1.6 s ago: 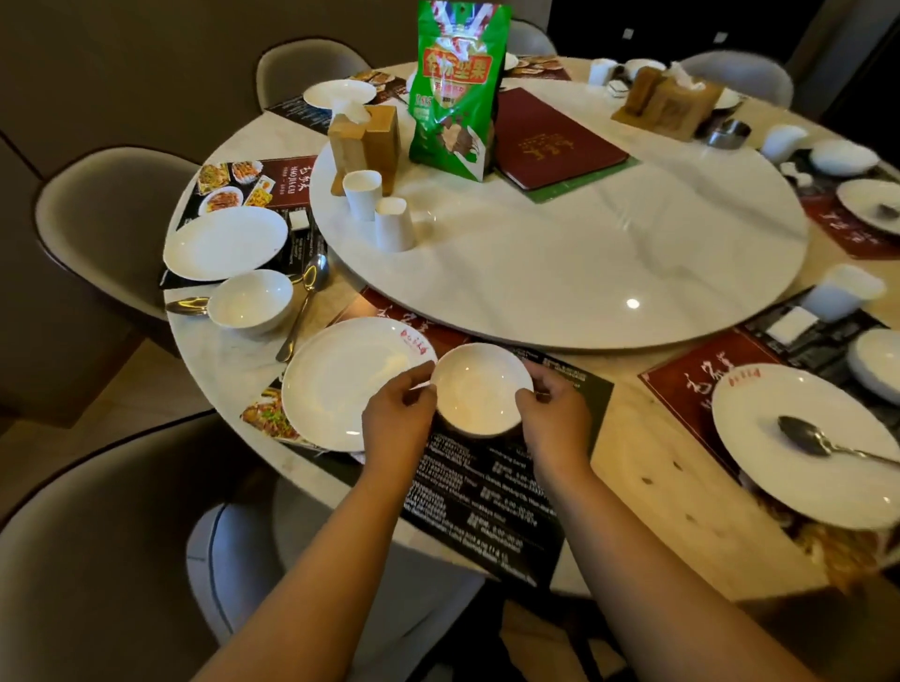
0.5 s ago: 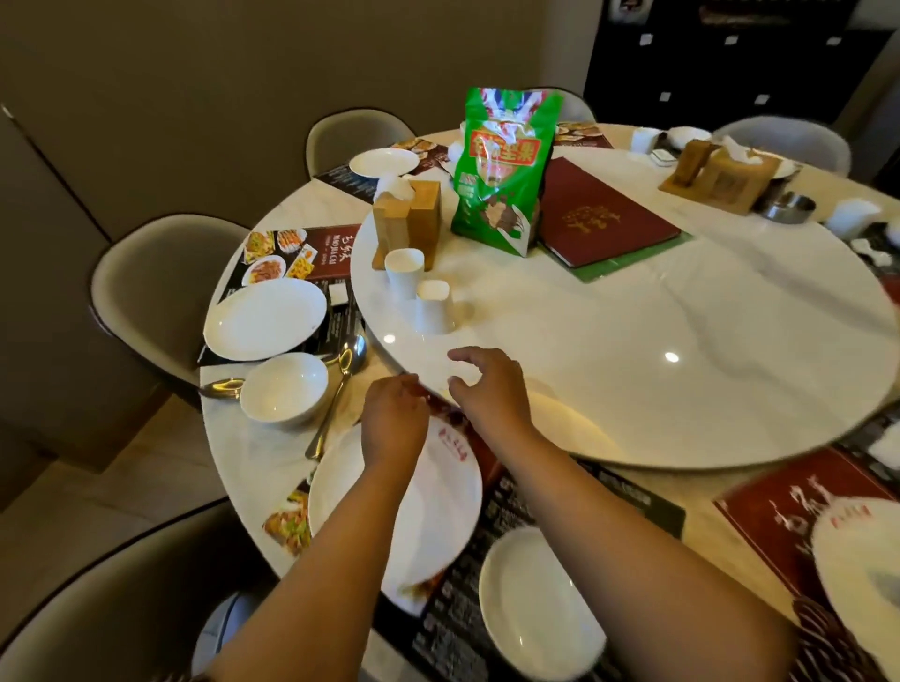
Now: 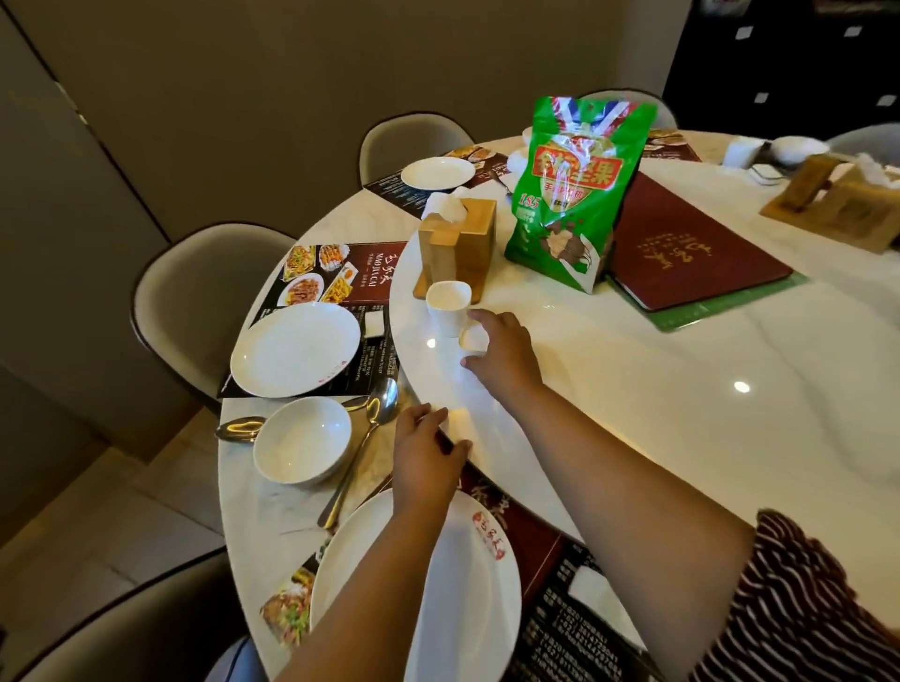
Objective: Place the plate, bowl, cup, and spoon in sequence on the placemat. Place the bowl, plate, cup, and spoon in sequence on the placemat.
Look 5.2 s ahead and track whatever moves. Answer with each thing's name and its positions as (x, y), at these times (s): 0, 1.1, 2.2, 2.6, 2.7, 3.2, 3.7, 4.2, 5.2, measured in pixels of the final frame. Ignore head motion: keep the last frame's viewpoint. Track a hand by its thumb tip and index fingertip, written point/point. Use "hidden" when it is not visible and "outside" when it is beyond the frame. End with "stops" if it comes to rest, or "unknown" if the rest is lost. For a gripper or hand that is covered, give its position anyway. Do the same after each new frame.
white teacup: (474, 342) (734, 671) outside stops
long metal spoon: (360, 447) (360, 447) (360, 447) (360, 447) (360, 447) (360, 447) (360, 447) (360, 447) (404, 407)
left hand: (463, 439)/(441, 406) (654, 655)/(681, 595) outside outside outside (25, 505)/(40, 490) (214, 424)/(229, 412) (303, 403)/(328, 391) (294, 401)/(320, 391)
right hand: (463, 354)/(473, 307) outside/(767, 657) outside outside outside (101, 552)/(111, 523) (302, 489)/(319, 473) (354, 463)/(361, 461) (364, 444)/(377, 439)

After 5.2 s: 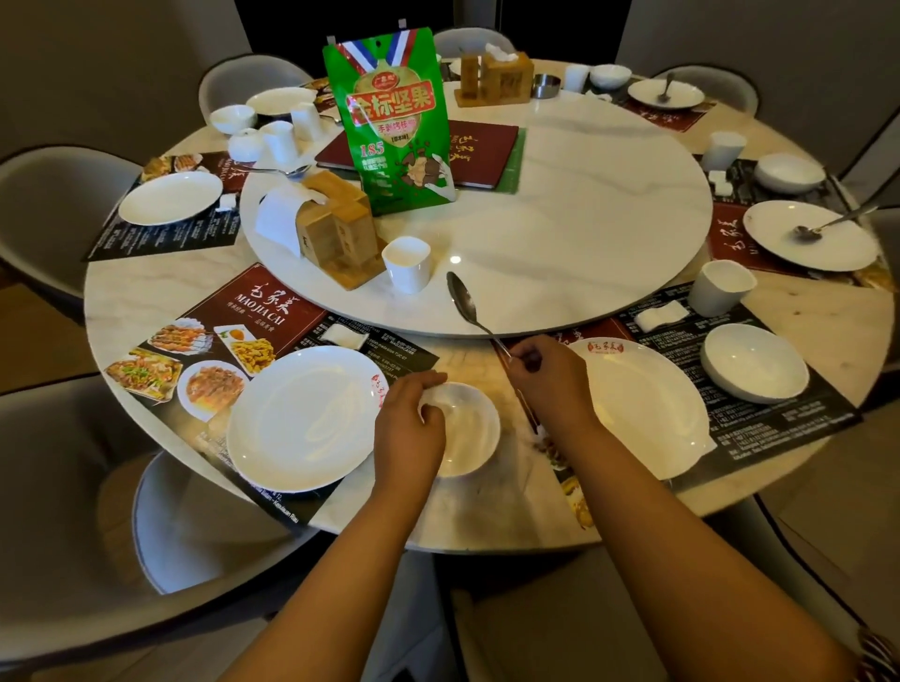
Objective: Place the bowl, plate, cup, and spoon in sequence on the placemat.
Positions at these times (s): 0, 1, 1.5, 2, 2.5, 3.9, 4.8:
long metal spoon: (489, 333) (616, 416) (626, 430) stops
white plate with red logo: (307, 418) (307, 418) (307, 418) (308, 417) (217, 353) (203, 345) (203, 345)
small white bowl: (461, 429) (461, 429) (461, 429) (461, 429) (461, 429) (444, 426) (307, 396)
left hand: (437, 400)/(449, 370) (564, 423)/(563, 397) (303, 398)/(322, 375) (237, 410)/(253, 384) (145, 365)/(159, 346) (394, 407)/(407, 386) (268, 385)/(270, 374)
right hand: (522, 362)/(520, 354) (637, 436)/(640, 422) (399, 405)/(393, 393) (356, 438)/(364, 422) (281, 359)/(280, 349) (459, 455)/(491, 413) (337, 414)/(353, 374)

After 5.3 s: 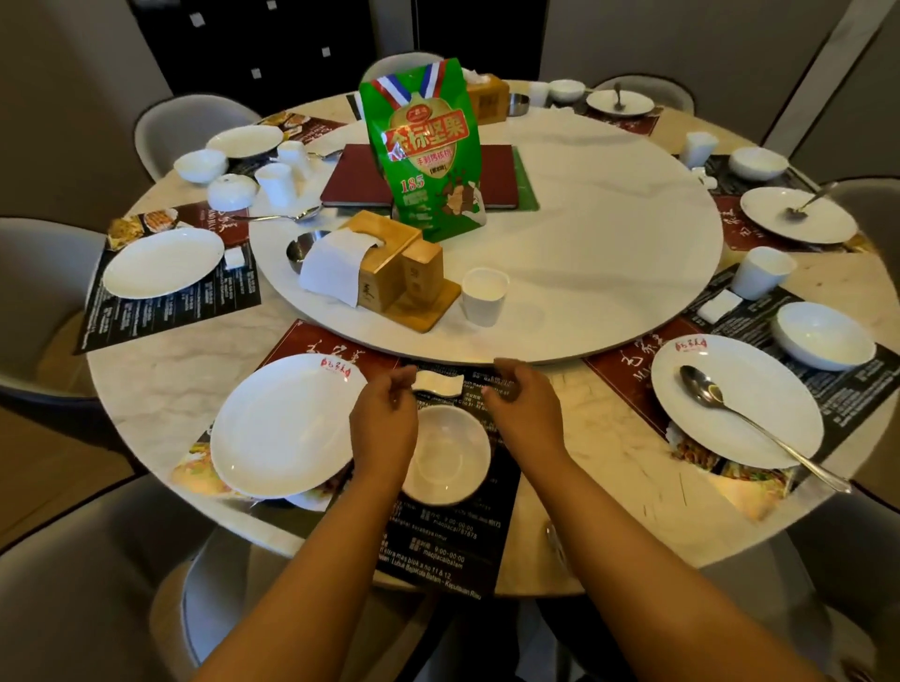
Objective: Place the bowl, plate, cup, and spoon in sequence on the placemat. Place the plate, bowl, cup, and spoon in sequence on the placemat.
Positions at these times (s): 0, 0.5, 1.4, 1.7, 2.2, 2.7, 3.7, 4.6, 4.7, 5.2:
white teacup: (484, 295) (486, 292) (498, 381) stops
long metal spoon: (557, 541) (557, 541) (557, 541) (557, 541) (557, 490) (529, 541) (246, 436) (259, 443) stops
left hand: (407, 385)/(412, 364) (450, 298)/(465, 282) (452, 374)/(476, 369) (492, 424)/(508, 408) (513, 554)/(531, 517) (500, 561)/(520, 527) (217, 454)/(224, 427) (2, 374)/(21, 360) outside/(4, 350) (40, 282)/(54, 269)
right hand: (485, 387)/(496, 358) (477, 306)/(503, 270) (488, 398)/(517, 352) (545, 448)/(554, 414) (580, 540)/(582, 530) (602, 578)/(576, 559) (274, 486)/(278, 466) (49, 373)/(39, 359) (35, 359)/(27, 347) (103, 291)/(124, 281)

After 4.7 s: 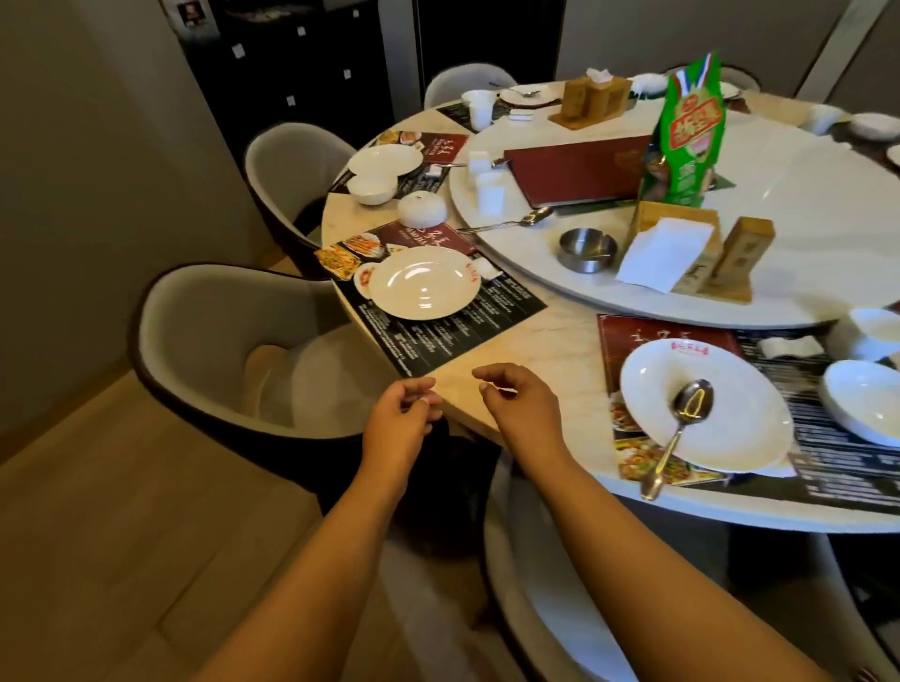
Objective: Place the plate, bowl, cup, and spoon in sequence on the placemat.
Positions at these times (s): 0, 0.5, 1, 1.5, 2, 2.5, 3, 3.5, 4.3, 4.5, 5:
white plate with red logo: (423, 283) (423, 283) (419, 281) (383, 248) (378, 243) stops
small white bowl: (422, 210) (422, 210) (422, 210) (422, 210) (422, 210) (411, 203) (405, 174) (412, 226) (428, 290) stops
left hand: (416, 395)/(428, 379) (362, 314)/(367, 299) (370, 286)/(374, 273) (342, 269)/(339, 258) (339, 248)/(333, 238) (373, 200)/(379, 194) (374, 188)/(381, 177) (393, 217)/(402, 212) (403, 280)/(411, 274) (406, 257)/(411, 263) (457, 223)/(459, 221)
right hand: (481, 381)/(467, 370) (439, 313)/(447, 300) (464, 300)/(457, 292) (431, 263)/(427, 255) (426, 249)/(435, 242) (394, 211)/(414, 185) (393, 175)/(417, 155) (435, 197)/(427, 215) (458, 289)/(466, 293) (465, 268)/(466, 281) (488, 233)/(483, 234)

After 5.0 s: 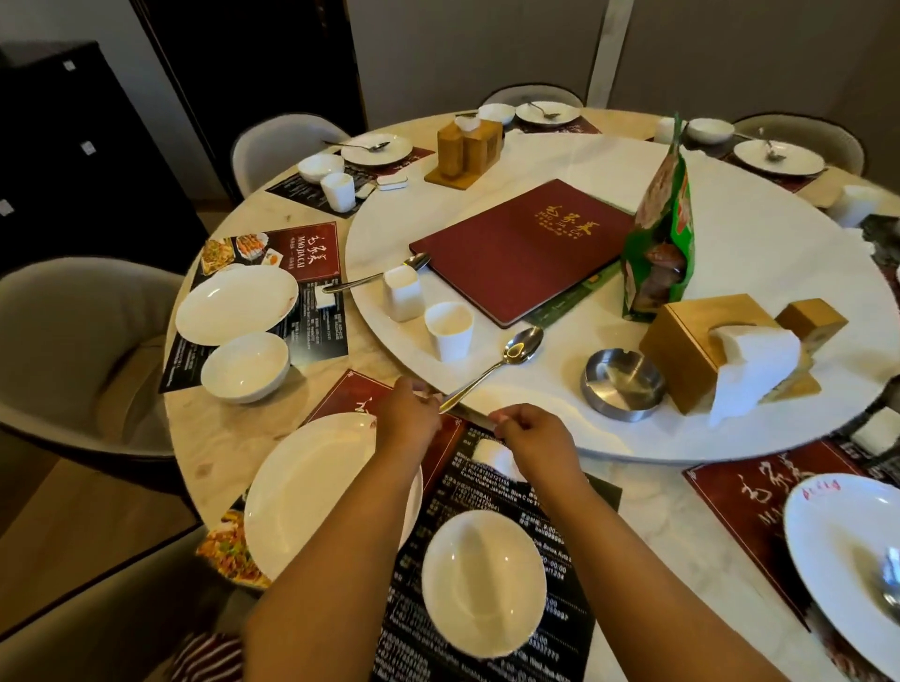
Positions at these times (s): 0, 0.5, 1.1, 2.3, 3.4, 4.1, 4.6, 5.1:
long metal spoon: (492, 368) (457, 411) (347, 530) stops
white teacup: (450, 330) (450, 330) (450, 330) (450, 330) (553, 432) (580, 489) stops
left hand: (433, 401)/(429, 393) (410, 472)/(414, 463) (272, 576)/(256, 542) (318, 471)/(332, 453) (505, 403)/(537, 417) (541, 458)/(551, 476) (311, 527)/(333, 517) (64, 574)/(87, 556)
right hand: (503, 417)/(490, 415) (442, 443)/(435, 449) (362, 564)/(344, 580) (404, 469)/(404, 453) (532, 460)/(580, 415) (556, 519)/(612, 465) (374, 604)/(397, 562) (100, 631)/(133, 582)

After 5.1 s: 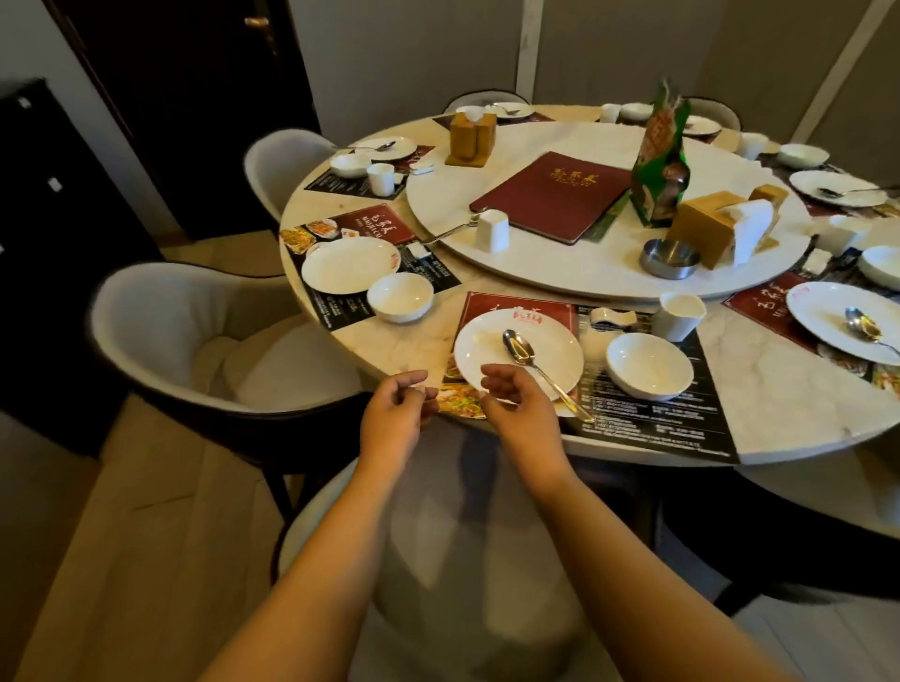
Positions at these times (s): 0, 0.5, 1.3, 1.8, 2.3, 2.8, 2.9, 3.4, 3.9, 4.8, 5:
white plate with red logo: (350, 264) (350, 264) (349, 266) (334, 236) (331, 230) stops
small white bowl: (401, 297) (401, 297) (401, 297) (401, 297) (401, 297) (401, 297) (401, 297) (392, 285) (367, 265) stops
left hand: (417, 387)/(427, 374) (242, 324)/(255, 315) (300, 259)/(305, 251) (291, 239)/(295, 231) (291, 230)/(297, 224) (336, 246)/(346, 242) (350, 254)/(363, 249) (363, 269)/(377, 261) (340, 251)/(350, 244) (441, 213)/(452, 207) (441, 222)/(452, 223)
right hand: (481, 392)/(484, 366) (311, 328)/(318, 308) (344, 288)/(367, 297) (332, 259)/(348, 253) (331, 250)/(348, 251) (367, 267)/(376, 260) (379, 282)/(393, 274) (392, 295)/(419, 279) (373, 272)/(394, 254) (475, 226)/(498, 202) (473, 216)/(496, 195)

